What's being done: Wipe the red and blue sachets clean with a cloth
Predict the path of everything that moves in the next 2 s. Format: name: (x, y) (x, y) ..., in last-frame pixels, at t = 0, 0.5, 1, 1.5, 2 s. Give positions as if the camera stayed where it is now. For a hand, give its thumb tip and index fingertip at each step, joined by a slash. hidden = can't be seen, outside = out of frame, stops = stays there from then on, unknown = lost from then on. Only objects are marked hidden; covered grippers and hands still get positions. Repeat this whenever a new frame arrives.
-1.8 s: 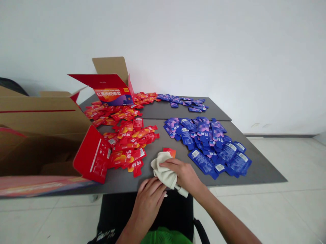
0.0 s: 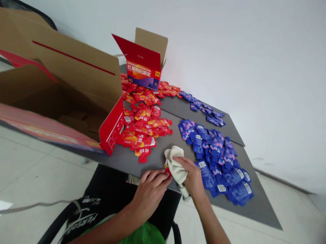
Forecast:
white cloth: (176, 167) (172, 175) (179, 164) (185, 156) (194, 188)
red sachet: (168, 169) (176, 153) (169, 164) (172, 160) (178, 154)
left hand: (167, 186)/(173, 179) (167, 185)/(171, 182) (168, 185)/(173, 179) (171, 188)/(173, 179) (175, 164)/(179, 154)
right hand: (178, 168)/(172, 158) (178, 173)/(171, 163) (182, 166)/(177, 155) (188, 155)/(186, 145) (194, 188)/(197, 179)

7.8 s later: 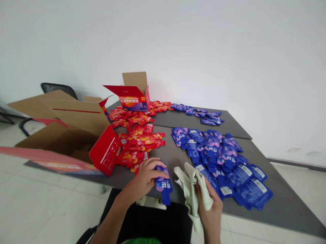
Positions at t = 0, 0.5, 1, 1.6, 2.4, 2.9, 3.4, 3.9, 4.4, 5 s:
white cloth: (193, 190) (195, 185) (193, 185) (187, 182) (161, 181) (164, 180) (164, 178) (166, 176) (170, 171) (160, 186)
blue sachet: (164, 182) (166, 179) (166, 178) (165, 176) (171, 165) (173, 165) (174, 165) (158, 182) (160, 179) (171, 166)
left hand: (153, 177)/(169, 178) (153, 177)/(170, 175) (168, 211)/(173, 205) (154, 206)/(162, 206) (155, 202)/(162, 202) (156, 202)/(162, 202) (156, 202)/(162, 203) (156, 201)/(163, 200) (157, 201)/(163, 199) (157, 201)/(161, 202)
right hand: (195, 186)/(198, 176) (199, 185)/(205, 177) (197, 182)/(201, 174) (188, 179)/(190, 169) (167, 181)/(159, 171) (169, 181)/(162, 169) (168, 180)/(162, 167) (170, 178)/(164, 166) (173, 174)/(166, 163) (167, 185)/(159, 173)

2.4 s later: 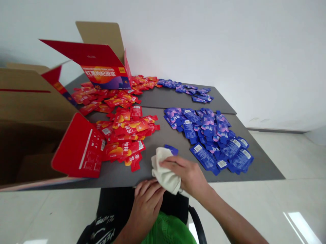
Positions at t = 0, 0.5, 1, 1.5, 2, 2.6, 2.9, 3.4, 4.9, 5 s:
white cloth: (166, 171) (168, 168) (167, 167) (169, 164) (172, 158) (165, 176) (174, 146) (169, 159) (198, 188) (199, 191)
blue sachet: (171, 151) (173, 150) (175, 150) (160, 171) (162, 168) (171, 152) (166, 162) (161, 169) (172, 152) (170, 149)
left hand: (161, 192)/(168, 189) (162, 191)/(168, 189) (163, 192)/(168, 190) (163, 191)/(169, 187) (163, 190)/(169, 187) (163, 190)/(168, 190) (164, 190)/(170, 186) (163, 190)/(169, 186) (164, 166)/(168, 154) (166, 160)/(167, 157)
right hand: (171, 169)/(161, 161) (172, 168)/(164, 158) (171, 167)/(163, 156) (173, 165)/(165, 155) (175, 161)/(167, 150) (172, 173)/(161, 164) (177, 151)/(170, 142) (172, 163)/(164, 153) (196, 186)/(192, 175) (199, 191)/(193, 179)

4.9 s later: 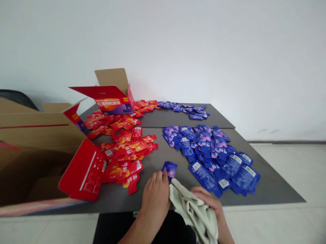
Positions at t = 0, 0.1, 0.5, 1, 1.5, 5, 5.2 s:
white cloth: (194, 211) (195, 215) (193, 222) (195, 228) (202, 219) hidden hidden
blue sachet: (170, 171) (167, 168) (167, 158) (204, 151) (232, 145) (236, 143) (236, 143)
left hand: (161, 186)/(165, 173) (163, 180)/(164, 176) (162, 162)/(161, 167) (211, 129)/(212, 130) (231, 143)/(235, 146) (195, 122)/(193, 119) (194, 120)/(190, 119)
right hand: (192, 209)/(188, 197) (195, 215)/(189, 201) (195, 221)/(188, 208) (197, 230)/(187, 216) (205, 238)/(187, 218) unknown

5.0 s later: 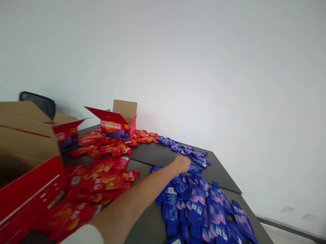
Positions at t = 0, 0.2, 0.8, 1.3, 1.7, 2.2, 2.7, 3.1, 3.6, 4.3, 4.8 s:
white cloth: hidden hidden hidden outside outside outside outside outside outside (138, 235) (137, 234)
blue sachet: (195, 169) (186, 167) (123, 237) outside outside (134, 234) (131, 237) (135, 230) (132, 234) outside outside
left hand: (190, 169)/(188, 164) (186, 166)/(183, 164) outside/(128, 237) outside outside outside outside outside outside outside outside

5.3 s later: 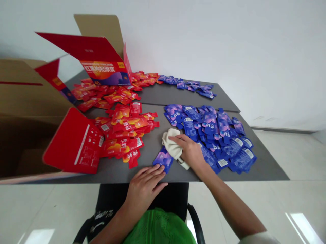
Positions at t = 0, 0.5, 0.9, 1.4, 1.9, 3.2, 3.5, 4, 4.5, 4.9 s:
white cloth: (174, 144) (173, 144) (168, 159) (166, 161) (165, 164) (175, 142) (194, 166) (197, 180) (199, 182) (199, 164)
blue sachet: (164, 160) (164, 160) (156, 161) (174, 143) (174, 145) (166, 158) (169, 157) stops
left hand: (167, 181)/(167, 174) (167, 181)/(167, 174) (167, 181)/(166, 177) (166, 180)/(165, 177) (166, 181)/(164, 179) (167, 182)/(168, 175) (165, 155)/(167, 147) (175, 150)/(173, 140) (166, 170)/(174, 166) (171, 190)/(175, 180)
right hand: (178, 147)/(169, 139) (177, 146)/(169, 138) (172, 160)/(162, 152) (172, 163)/(161, 154) (170, 165)/(160, 156) (179, 143)/(172, 135) (195, 161)/(194, 151) (198, 179)/(196, 169) (198, 181)/(199, 170) (198, 162)/(200, 152)

